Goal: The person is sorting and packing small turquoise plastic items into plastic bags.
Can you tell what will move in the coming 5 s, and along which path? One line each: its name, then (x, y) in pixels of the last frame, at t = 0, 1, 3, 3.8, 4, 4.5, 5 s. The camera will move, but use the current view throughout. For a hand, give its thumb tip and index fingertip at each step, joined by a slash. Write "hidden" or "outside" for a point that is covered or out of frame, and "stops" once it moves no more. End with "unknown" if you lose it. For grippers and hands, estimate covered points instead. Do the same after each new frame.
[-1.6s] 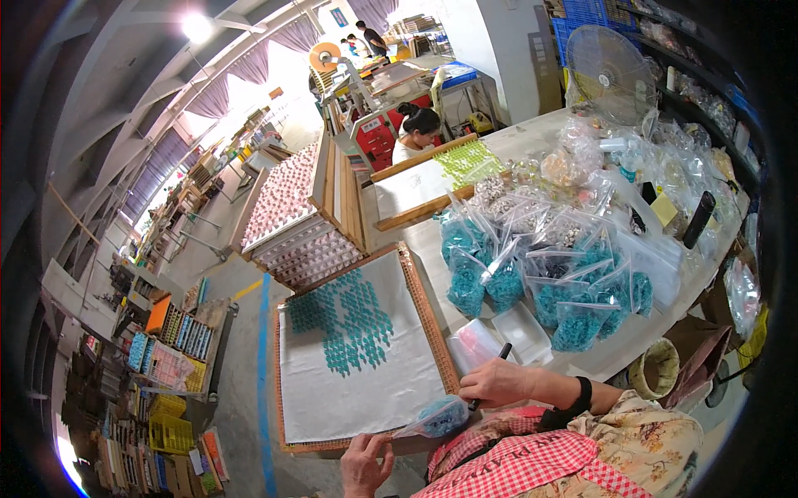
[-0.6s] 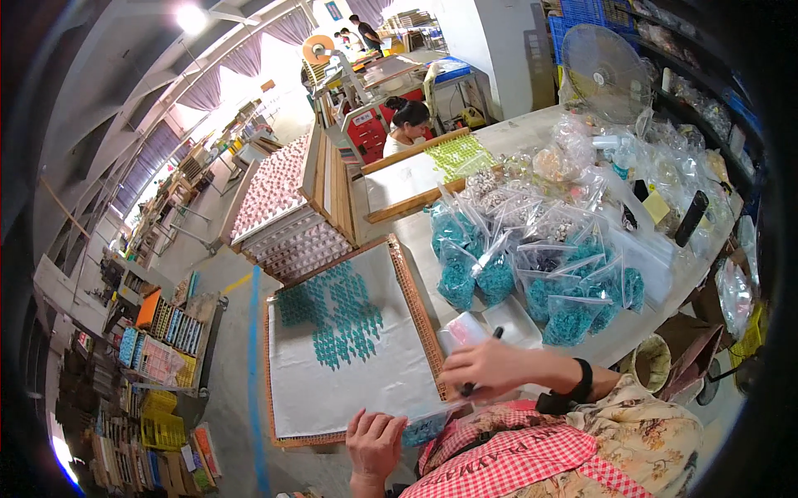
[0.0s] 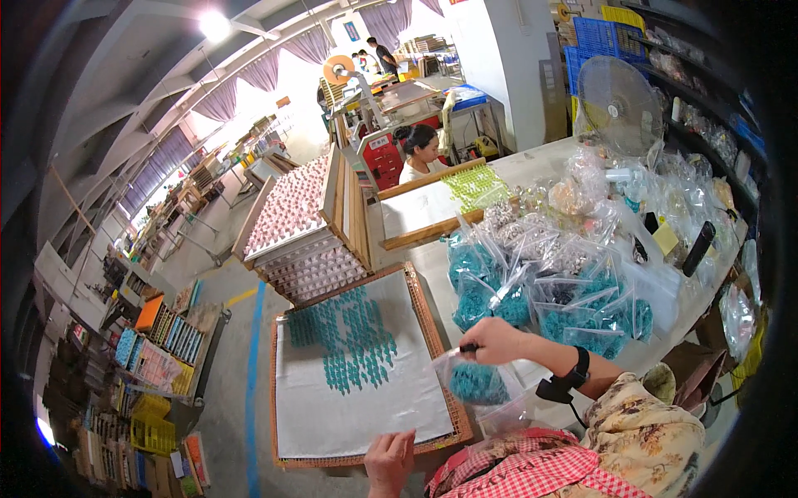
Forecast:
clear bag filled with turquoise pieces: (475, 380) (437, 278) (443, 282) stops
black marker pen: (471, 347) (456, 258) (518, 355) stops
left hand: (412, 438)/(411, 433) (415, 459)/(413, 456) (407, 474)/(406, 471) (419, 463)/(417, 459) (422, 462)/(418, 458) (431, 457)/(427, 455) (431, 459)/(430, 455)
right hand: (462, 360)/(466, 355) (456, 264)/(461, 268) unknown

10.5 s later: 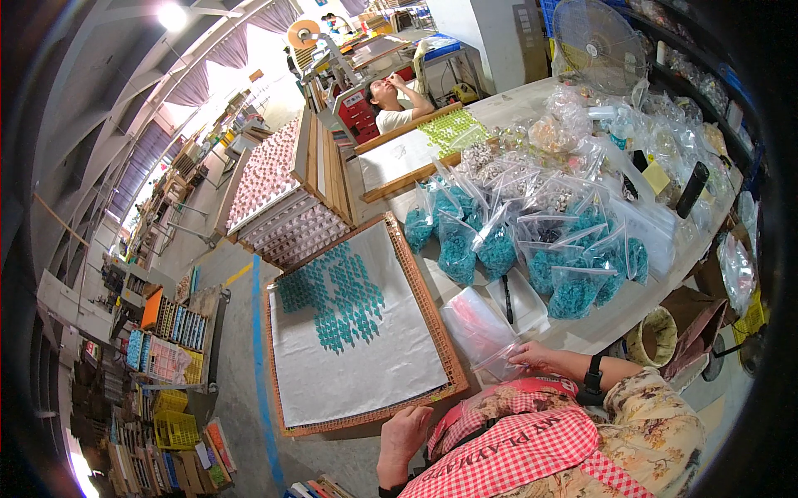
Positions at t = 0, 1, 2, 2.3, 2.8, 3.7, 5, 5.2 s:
empty clear zip bag: hidden hidden hidden (491, 346) (491, 340) (496, 337) (470, 381) (479, 380)
left hand: (431, 415)/(427, 412) (432, 414)/(428, 412) (433, 419)/(430, 415) (431, 417)/(430, 413) (430, 415)/(431, 410) (444, 407)/(440, 404) (448, 381)/(443, 379) (464, 392)/(458, 385)
right hand: (507, 361)/(508, 362) (508, 360)/(507, 361) (505, 360)/(507, 364) (509, 362)/(501, 355) (510, 358)/(521, 355) (530, 344)/(529, 340) (488, 365)/(475, 342) (491, 359)/(482, 350)

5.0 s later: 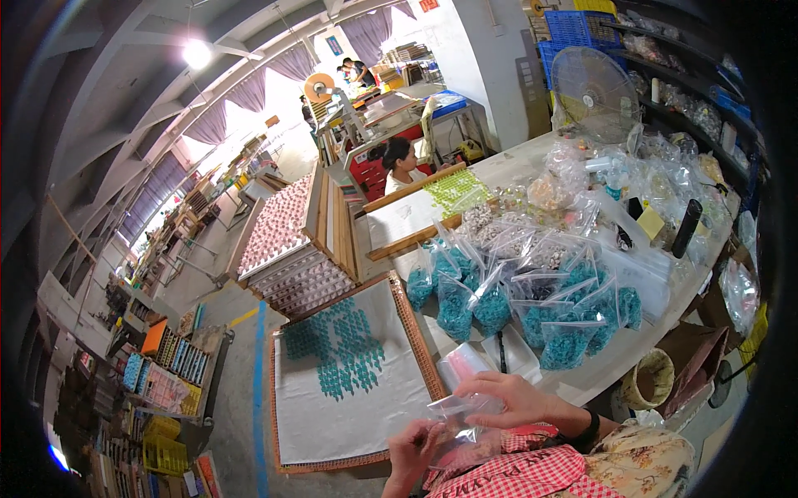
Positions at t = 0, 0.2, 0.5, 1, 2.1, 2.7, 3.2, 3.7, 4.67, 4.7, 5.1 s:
empty clear zip bag: (459, 427) (468, 427) (475, 412) (449, 416) (447, 450) (437, 445) (442, 444) (448, 444) (441, 441) (441, 441) (438, 431)
left hand: (440, 427)/(434, 426) (454, 438)/(449, 431) (441, 440)/(437, 435) (398, 438)/(399, 433) (430, 437)/(420, 441) (438, 442)/(428, 442) (450, 450)/(442, 443) stops
right hand: (474, 412)/(463, 392) (477, 407)/(470, 399) (503, 367)/(497, 367) (495, 369)/(490, 367) (459, 448)/(445, 439) (449, 450)/(439, 444) (449, 447)/(446, 444) (450, 452)/(441, 448) (453, 450)/(447, 447) stops

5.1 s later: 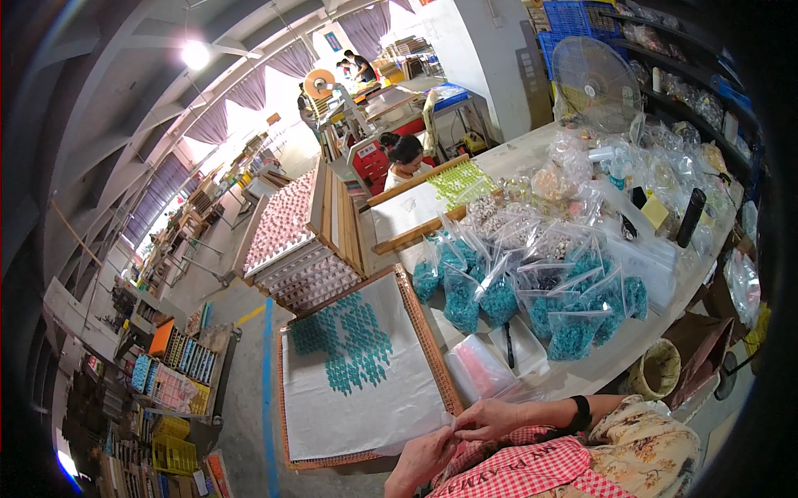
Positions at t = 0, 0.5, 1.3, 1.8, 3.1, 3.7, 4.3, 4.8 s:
left hand: (456, 443)/(452, 437) (457, 438)/(450, 439) (454, 434)/(440, 432) (452, 434)/(442, 425) (445, 431)/(450, 411) (444, 434)/(451, 410) (427, 436)/(433, 414) (447, 430)/(450, 410)
right hand: (461, 437)/(455, 433) (460, 437)/(458, 432) (460, 437)/(466, 431) (459, 438)/(461, 434) (459, 434)/(463, 431) (455, 424)/(464, 420) (458, 424)/(466, 421) (458, 415)/(456, 401)

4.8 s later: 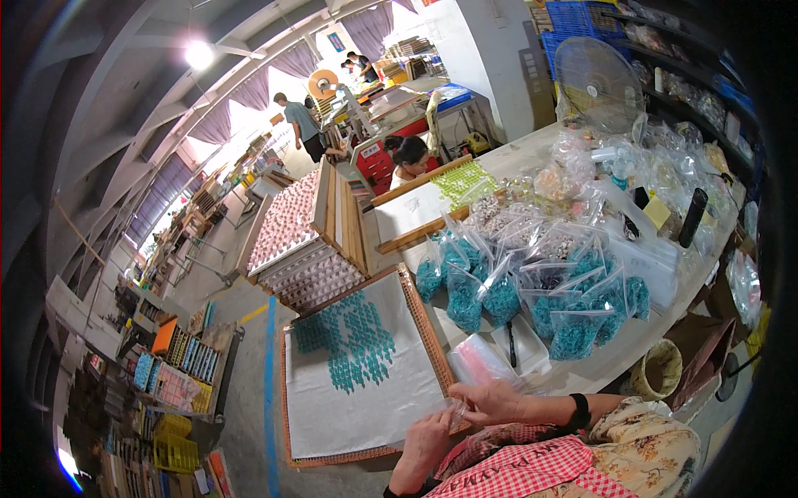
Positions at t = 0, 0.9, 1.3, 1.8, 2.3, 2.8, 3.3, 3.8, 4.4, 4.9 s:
empty clear zip bag: (453, 413) (452, 415) (450, 416) (440, 421) (448, 430) (450, 434) stops
left hand: (449, 429)/(452, 408) (439, 422)/(448, 405) (438, 429)/(450, 409) (415, 436)/(420, 417) (437, 450)/(440, 425) (442, 459)/(443, 423) (439, 463)/(446, 424) (438, 464)/(446, 428) stops
right hand: (460, 414)/(458, 399) (464, 413)/(458, 408) (464, 412)/(466, 403) (467, 410)/(469, 401) (468, 415)/(470, 406) (468, 419)/(468, 412) stops

